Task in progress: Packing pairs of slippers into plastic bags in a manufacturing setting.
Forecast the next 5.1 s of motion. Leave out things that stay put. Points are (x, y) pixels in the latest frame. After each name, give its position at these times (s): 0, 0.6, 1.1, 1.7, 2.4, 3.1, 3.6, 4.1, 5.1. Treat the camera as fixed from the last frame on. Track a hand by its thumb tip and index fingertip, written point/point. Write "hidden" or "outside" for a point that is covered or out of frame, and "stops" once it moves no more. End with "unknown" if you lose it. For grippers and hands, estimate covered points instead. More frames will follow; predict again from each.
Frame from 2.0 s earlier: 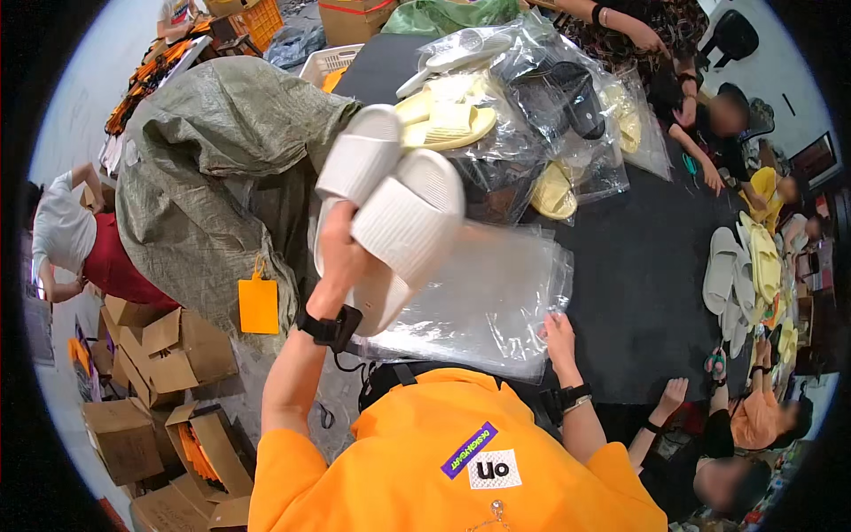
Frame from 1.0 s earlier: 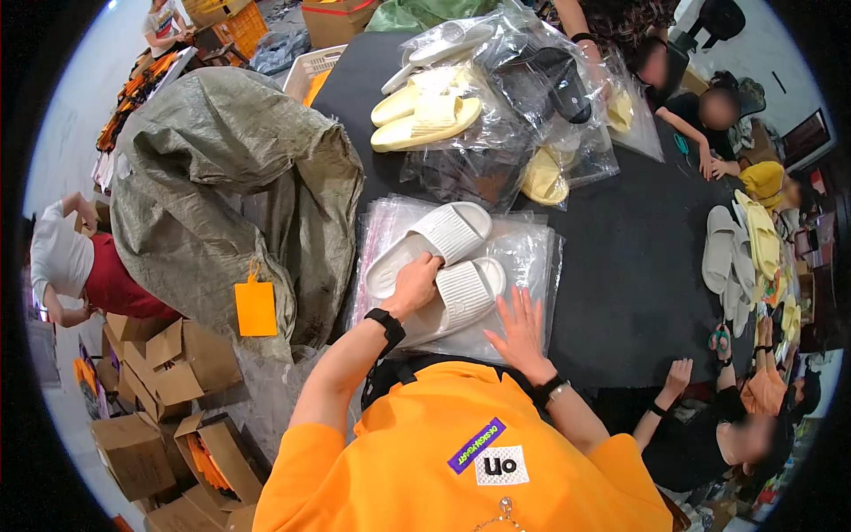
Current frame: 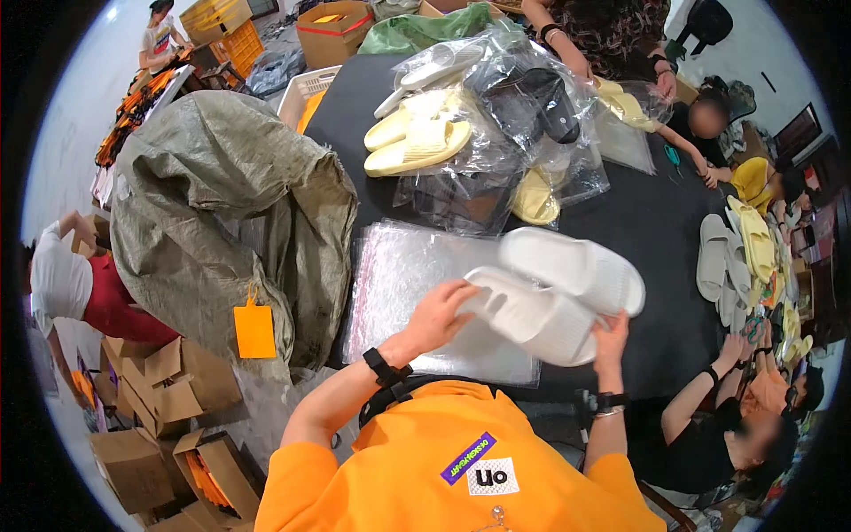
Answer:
pair of white slippers: (558, 295) (639, 281) (681, 353) stops
pair of white slippers: hidden hidden hidden hidden hidden (219, 246) (219, 246) (228, 238) (231, 230)
clear plastic bag: hidden hidden hidden hidden hidden (219, 246) (219, 246) (230, 236) (234, 228)
large green woven sack with orange tag: (234, 226) (234, 226) (234, 226) (226, 233) (219, 231) (215, 223) (217, 217) (212, 232) (212, 232)
left hand: (468, 312)/(476, 290) (397, 315)/(395, 297) (382, 318)/(361, 293) (269, 311)/(244, 299) (290, 253)/(272, 239) (205, 274)/(189, 263) (208, 254)/(188, 242) (222, 243)/(198, 229) (227, 260)/(199, 245)
right hand: (594, 320)/(610, 302) (647, 305)/(671, 319) (525, 291)/(540, 267) (483, 364)/(487, 334) (492, 351)/(490, 323) (490, 361)/(486, 334) (485, 368)/(488, 334) (486, 369)/(488, 337) (483, 361)/(483, 334)

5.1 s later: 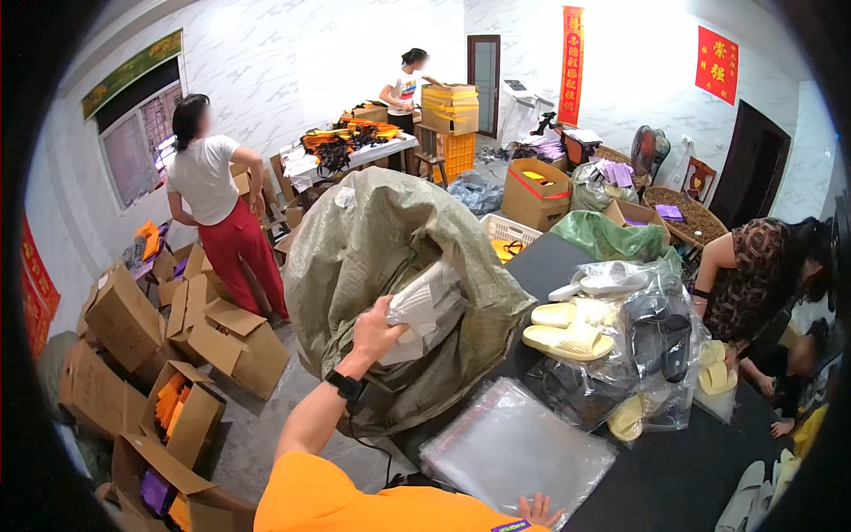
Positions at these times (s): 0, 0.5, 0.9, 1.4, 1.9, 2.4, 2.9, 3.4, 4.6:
pair of white slippers: (423, 310) (449, 336) (521, 378) (534, 399) (534, 402) (519, 435) (527, 436) (531, 464) (522, 452)
clear plastic bag: (425, 310) (463, 337) (521, 382) (536, 402) (536, 400) (520, 428) (527, 432) (526, 460) (530, 456)
left hand: (408, 326)/(394, 299) (400, 371)/(391, 324) (455, 376)/(465, 350) (478, 386)/(492, 371) (489, 400)/(496, 386) (463, 464)/(462, 463) (501, 386)/(489, 364) (483, 429)/(489, 437) (507, 452)/(525, 447)
right hand: (510, 519)/(525, 500) (503, 518)/(522, 501) (502, 518)/(526, 500) (518, 512)/(535, 494) (561, 484)/(545, 473) (573, 480)/(585, 473) (545, 491)/(556, 489) (587, 492)/(595, 485) (595, 504)/(593, 504)

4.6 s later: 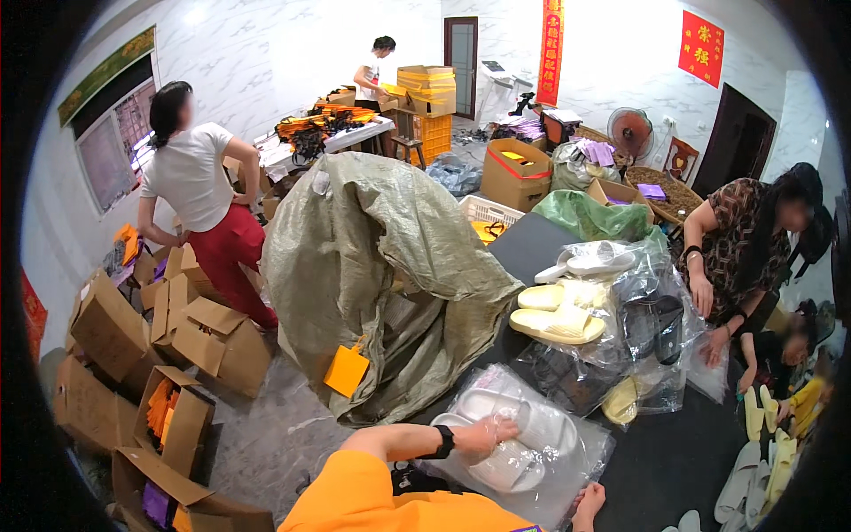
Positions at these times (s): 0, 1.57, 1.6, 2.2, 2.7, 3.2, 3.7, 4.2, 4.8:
pair of white slippers: (513, 439) (489, 424) (490, 424) (489, 425) (487, 426) (540, 449) (514, 424) (493, 408) (491, 411)
left hand: (499, 441)/(516, 434) (487, 422)/(494, 415) (487, 422)/(494, 415) (485, 424)/(493, 417) (480, 423)/(490, 417) (526, 448)/(537, 442) (504, 426)/(514, 420) (485, 406)/(494, 401) (490, 411)/(499, 406)
right hand: (592, 487)/(590, 486) (566, 493)/(572, 488) (561, 496)/(572, 489) (551, 512)/(555, 505) (541, 512)/(552, 501) (503, 506)/(521, 485) (502, 509)/(521, 492) (553, 455)/(571, 435) (512, 493)/(527, 473)

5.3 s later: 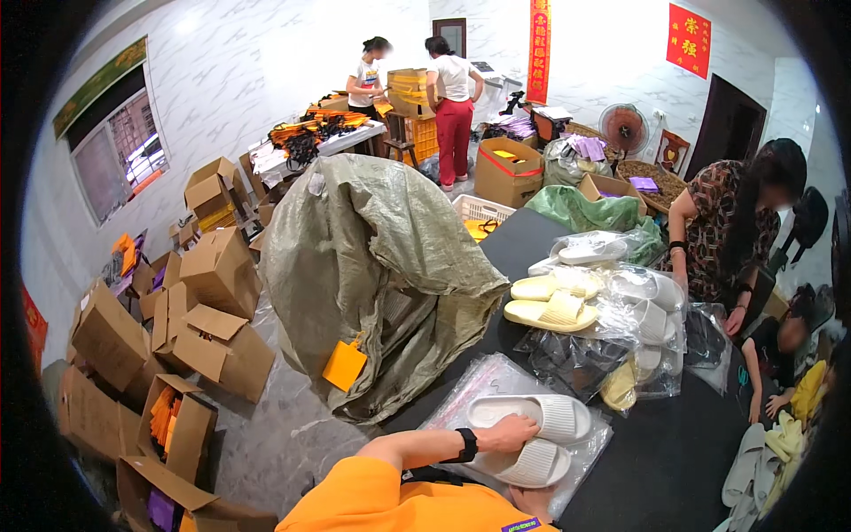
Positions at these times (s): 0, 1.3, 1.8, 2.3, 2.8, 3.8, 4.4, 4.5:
pair of white slippers: (527, 439) (547, 459) (544, 464) (641, 474) (640, 481) stops
left hand: (520, 439)/(529, 432) (541, 463)/(552, 459) (517, 433)/(520, 416) (496, 432)/(507, 418) (495, 431)/(506, 417) (402, 352)/(400, 331) (387, 335)/(383, 334) (389, 329)/(385, 333)
right hand: (508, 485)/(524, 461) (579, 487)/(602, 469) (563, 496)/(578, 487) (642, 518)/(648, 514) (588, 487)/(615, 474) (513, 489)/(530, 469) stops

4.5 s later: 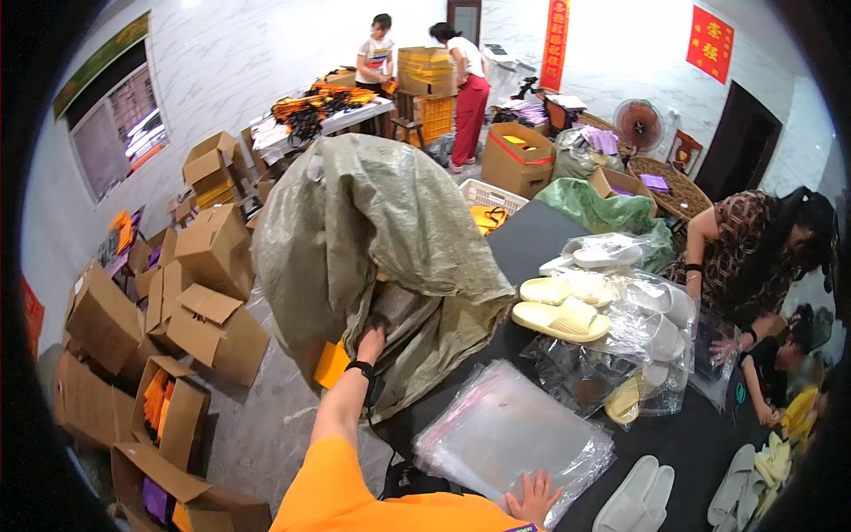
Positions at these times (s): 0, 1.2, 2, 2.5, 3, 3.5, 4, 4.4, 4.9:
pair of white slippers: (403, 309) (406, 306) (398, 312) (398, 311) (449, 395) (464, 411) (455, 411) (508, 413) (519, 454)
clear plastic bag: (403, 309) (399, 309) (396, 314) (397, 314) (454, 397) (465, 410) (462, 412) (517, 420) (530, 456)
left hand: (382, 325)/(377, 327) (386, 304)/(375, 298) (397, 338)/(387, 306) (386, 328)/(387, 310) (493, 439)/(494, 430) (440, 378)/(432, 353) (434, 373)/(431, 369) (468, 379)/(469, 373) (462, 450)/(460, 438)
right hand: (507, 499)/(526, 480) (508, 495)/(527, 473) (506, 495)/(527, 472) (507, 495)/(527, 473) (511, 486)/(525, 470) (516, 464)/(512, 458) (495, 441)/(501, 438) (546, 433)/(543, 434) (550, 471)/(577, 466)

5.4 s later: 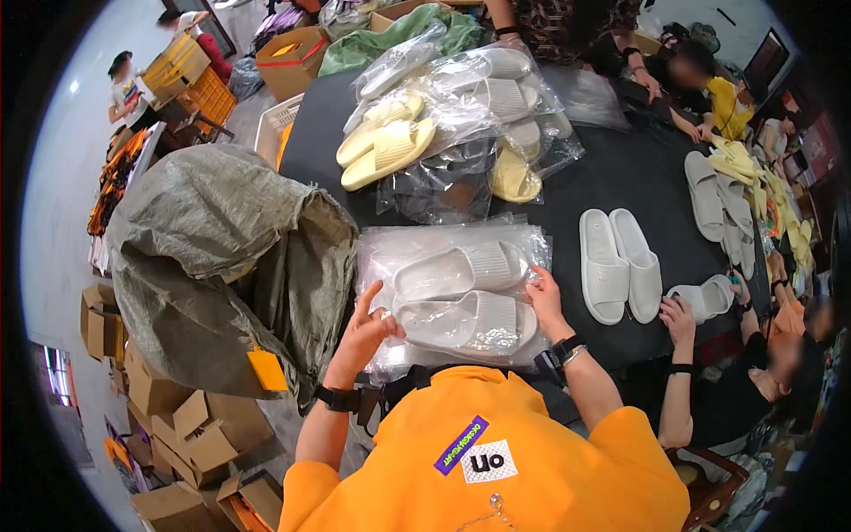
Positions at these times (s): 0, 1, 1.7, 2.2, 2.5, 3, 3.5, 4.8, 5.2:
pair of white slippers: (465, 298) (473, 302) (320, 271) (467, 292) (419, 288) (404, 288) (472, 298) (613, 262) (611, 270)
left hand: (383, 323)/(382, 286) (464, 311)/(473, 292) (317, 283)/(309, 265) (463, 294)/(464, 283) (416, 295)/(420, 281) (404, 290)/(404, 280) (472, 308)/(474, 296) (431, 316)/(431, 293) (330, 289)/(326, 276)
right hand: (525, 285)/(531, 266) (535, 305)/(534, 304) (569, 295)/(566, 296) (531, 306)/(536, 288) (532, 312)/(539, 288) (499, 351)/(498, 325) (535, 305)/(541, 273) (606, 277)/(630, 258) (505, 333)/(506, 306)

